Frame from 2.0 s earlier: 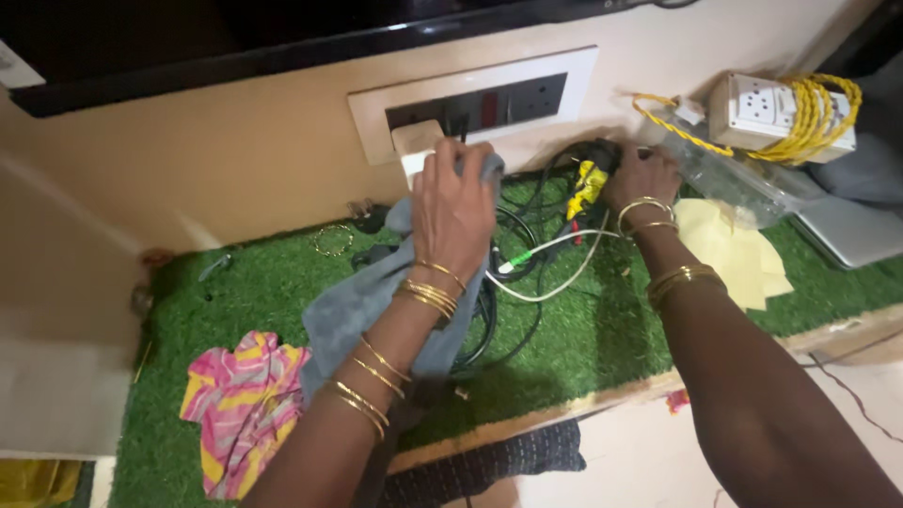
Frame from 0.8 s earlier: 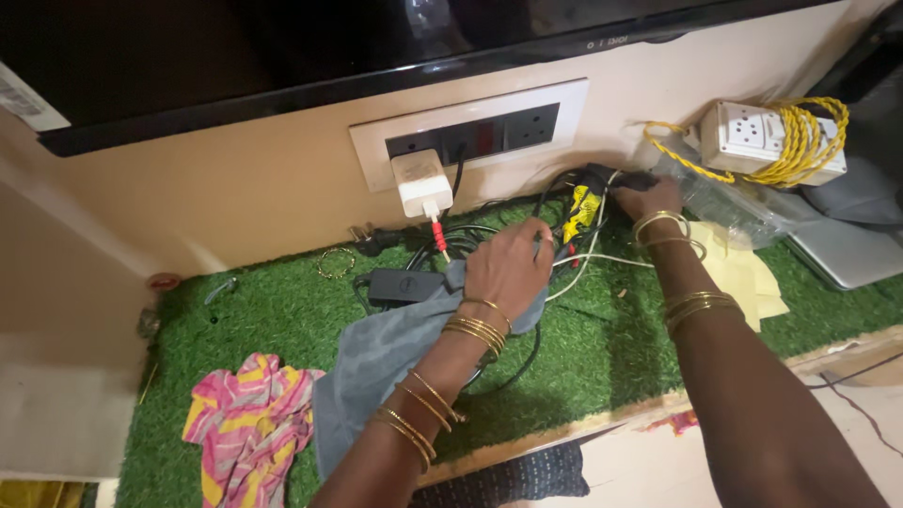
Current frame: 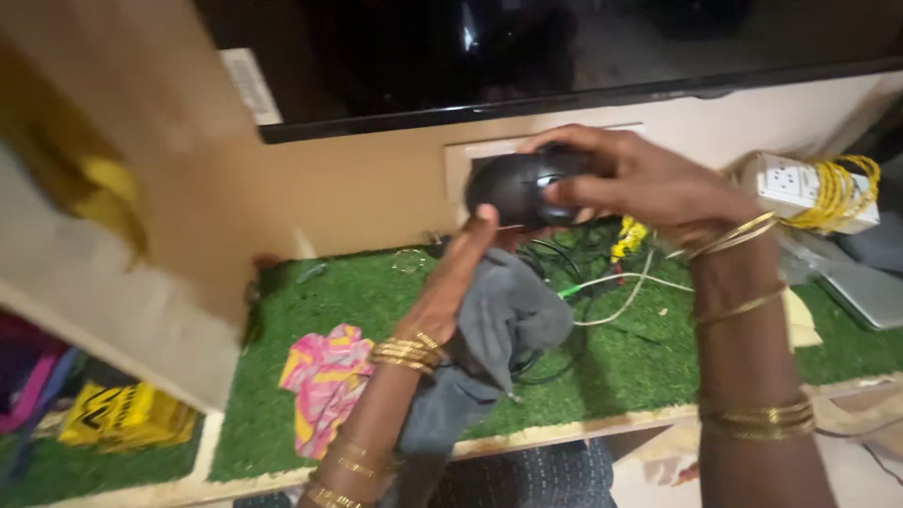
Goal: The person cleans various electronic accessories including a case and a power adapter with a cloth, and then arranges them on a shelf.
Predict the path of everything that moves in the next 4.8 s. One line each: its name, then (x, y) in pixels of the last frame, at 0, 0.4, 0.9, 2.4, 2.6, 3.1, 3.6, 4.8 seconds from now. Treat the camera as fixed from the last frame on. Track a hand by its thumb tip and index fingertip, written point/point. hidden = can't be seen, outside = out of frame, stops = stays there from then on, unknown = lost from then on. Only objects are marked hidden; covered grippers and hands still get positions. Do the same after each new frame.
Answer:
black wired computer mouse: (525, 188) (319, 304) (53, 482) outside outside outside outside (56, 505)
gray cleaning cloth: (487, 339) (356, 454) outside outside outside outside outside outside
white charging cable with red end: (618, 310) (618, 310) (618, 310) (618, 310) (618, 310) (451, 445) outside outside
left hand: (485, 212)/(521, 205) (271, 327)/(340, 308) outside/(109, 470) outside outside outside outside/(63, 477) outside/(65, 465)
right hand: (554, 200)/(529, 164) (337, 341)/(300, 278) (62, 377)/(53, 412) (40, 465)/(72, 422) (312, 371)/(324, 343) (277, 138)/(301, 149) (287, 427)/(280, 434) outside/(34, 389)

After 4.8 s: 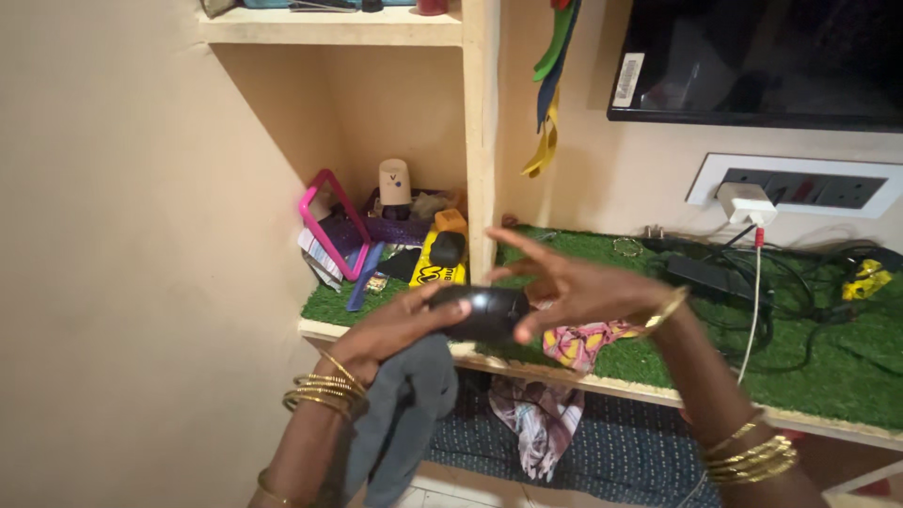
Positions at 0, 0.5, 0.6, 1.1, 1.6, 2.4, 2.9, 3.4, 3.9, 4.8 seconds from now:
black wired computer mouse: (480, 313) (433, 244) (438, 234) (419, 265) hidden hidden hidden hidden hidden (415, 257)
gray cleaning cloth: (402, 412) (445, 390) (435, 388) (520, 381) (459, 390) (463, 401) (439, 383) (442, 379) (442, 356) (443, 330)
left hand: (463, 309)/(466, 298) (415, 236)/(427, 243) (410, 222)/(430, 226) (407, 247)/(426, 237) (397, 252)/(424, 236) (392, 255)/(425, 246) (392, 249)/(426, 241) (401, 255)/(428, 244) (401, 255)/(425, 248) (395, 253)/(416, 250)
right hand: (520, 336)/(497, 236) (451, 322)/(461, 270) (415, 341)/(434, 272) (437, 250)/(441, 186) (404, 262)/(410, 225) (402, 266)/(389, 236) (400, 284)/(380, 247) (401, 254)/(389, 222) (402, 230)/(393, 202) (435, 207)/(435, 189)

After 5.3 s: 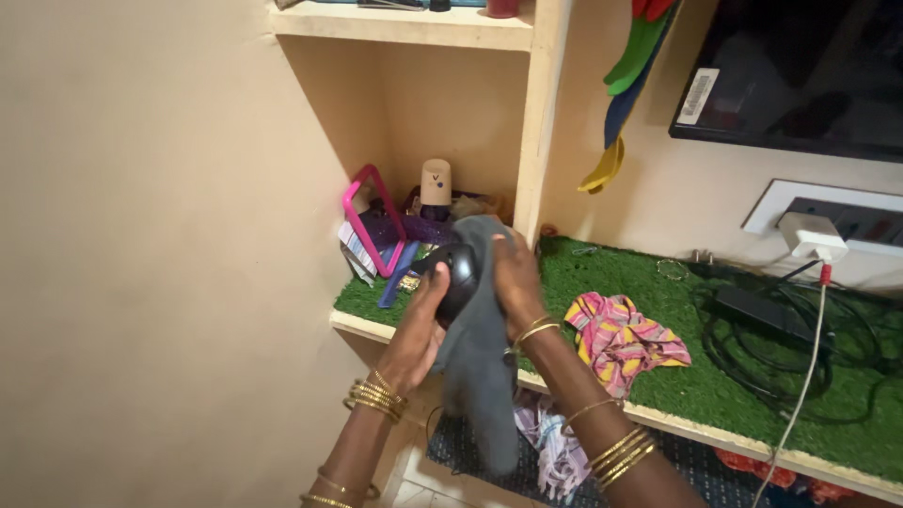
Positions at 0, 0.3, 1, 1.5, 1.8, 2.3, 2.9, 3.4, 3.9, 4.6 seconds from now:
black wired computer mouse: (456, 278) (436, 292) (426, 285) (394, 277) (417, 299) (355, 268) (409, 269) (241, 198) (439, 255) (345, 192)
gray cleaning cloth: (483, 339) (464, 406) (471, 399) (463, 378) (485, 367) (532, 363) (482, 343) (531, 394) (543, 325) (507, 376)
left hand: (436, 266)/(449, 258) (414, 256)/(407, 250) (403, 252)/(431, 241) (380, 246)/(404, 251) (423, 256)/(441, 251) (334, 238)/(371, 232) (408, 218)/(433, 214) (170, 165)/(225, 148) (446, 202)/(459, 188) (313, 139)/(342, 125)
right hand: (503, 231)/(504, 218) (457, 254)/(467, 217) (432, 253)/(435, 214) (468, 309)/(442, 269) (444, 261)/(440, 211) (505, 268)/(499, 238) (451, 286)/(462, 260) (516, 344)/(509, 316) (481, 211)/(479, 172) (507, 321)/(505, 285)

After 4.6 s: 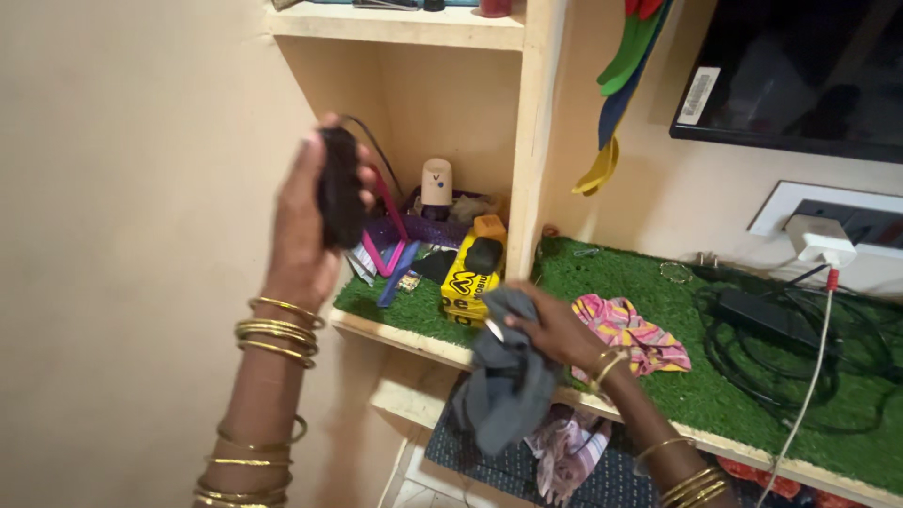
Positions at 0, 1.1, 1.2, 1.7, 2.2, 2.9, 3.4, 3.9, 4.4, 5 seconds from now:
black wired computer mouse: (340, 188) (432, 225) (415, 239) (456, 269) (476, 271) (474, 269) (475, 271) (386, 149) (405, 258) (361, 201)
gray cleaning cloth: (505, 374) (547, 431) (555, 451) (550, 386) (554, 377) (545, 385) (547, 383) (543, 427) (534, 323) (554, 329)
left hand: (308, 135)/(338, 121) (418, 211)/(395, 195) (423, 226)/(384, 215) (459, 254)/(429, 236) (438, 262)/(449, 272) (455, 273)/(453, 251) (452, 276)/(457, 251) (366, 176)/(360, 153) (409, 281)/(404, 238) (374, 213)/(340, 182)
right hand: (506, 318)/(505, 283) (486, 327)/(482, 319) (471, 345)/(469, 332) (481, 262)/(483, 251) (500, 227)/(498, 216) (507, 229)/(505, 223) (514, 217)/(512, 210) (490, 333)/(486, 328) (486, 170)/(486, 163) (457, 311)/(451, 304)

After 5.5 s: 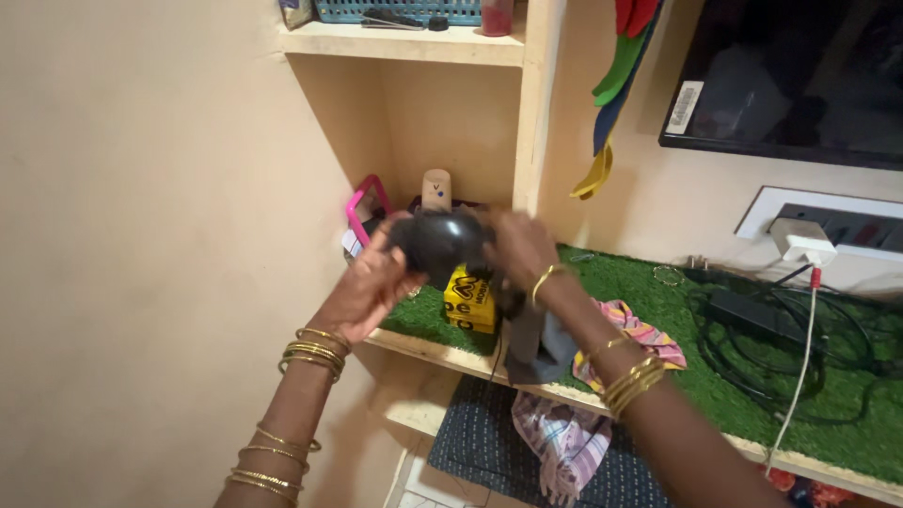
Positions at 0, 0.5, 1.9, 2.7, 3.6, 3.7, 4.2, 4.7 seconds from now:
black wired computer mouse: (439, 243) (415, 255) (411, 203) (405, 192) (433, 206) (460, 201) (398, 157) (373, 142)
gray cleaning cloth: (533, 332) (546, 324) (550, 348) (549, 344) (555, 314) (536, 295) (498, 369) (497, 420)
left hand: (408, 259)/(410, 216) (417, 272)/(399, 239) (392, 243)/(393, 204) (399, 220)/(378, 190) (412, 221)/(404, 194) (440, 222)/(430, 197) (391, 172)/(374, 159) (368, 157)/(344, 139)
right hand: (473, 238)/(470, 234) (471, 262)/(467, 254) (477, 288)/(470, 285) (469, 313)/(468, 309) (581, 206)/(568, 210) (582, 212)/(562, 200) (454, 322)/(456, 305) (499, 342)/(497, 345)

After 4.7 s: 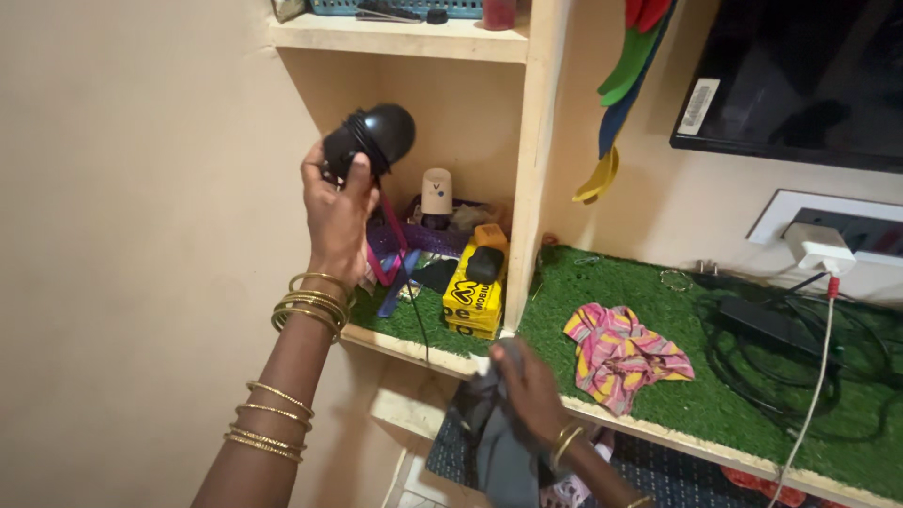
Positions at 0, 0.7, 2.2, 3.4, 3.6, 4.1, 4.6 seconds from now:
black wired computer mouse: (368, 143) (393, 205) (419, 262) (415, 285) (431, 283) (409, 223) (411, 248)
gray cleaning cloth: (497, 430) (490, 398) (510, 373) (492, 356) (491, 358) (441, 349) (461, 364)
left hand: (363, 159)/(338, 139) (396, 212)/(369, 190) (415, 271)/(397, 239) (404, 284)/(396, 268) (396, 277)/(408, 259) (372, 235)/(385, 223) (390, 254)/(390, 239)
right hand: (499, 350)/(497, 352) (442, 296)/(443, 294) (480, 260)/(462, 248) (465, 242)/(439, 233) (444, 240)/(434, 231) (427, 236)/(419, 231) (425, 263)/(424, 256)

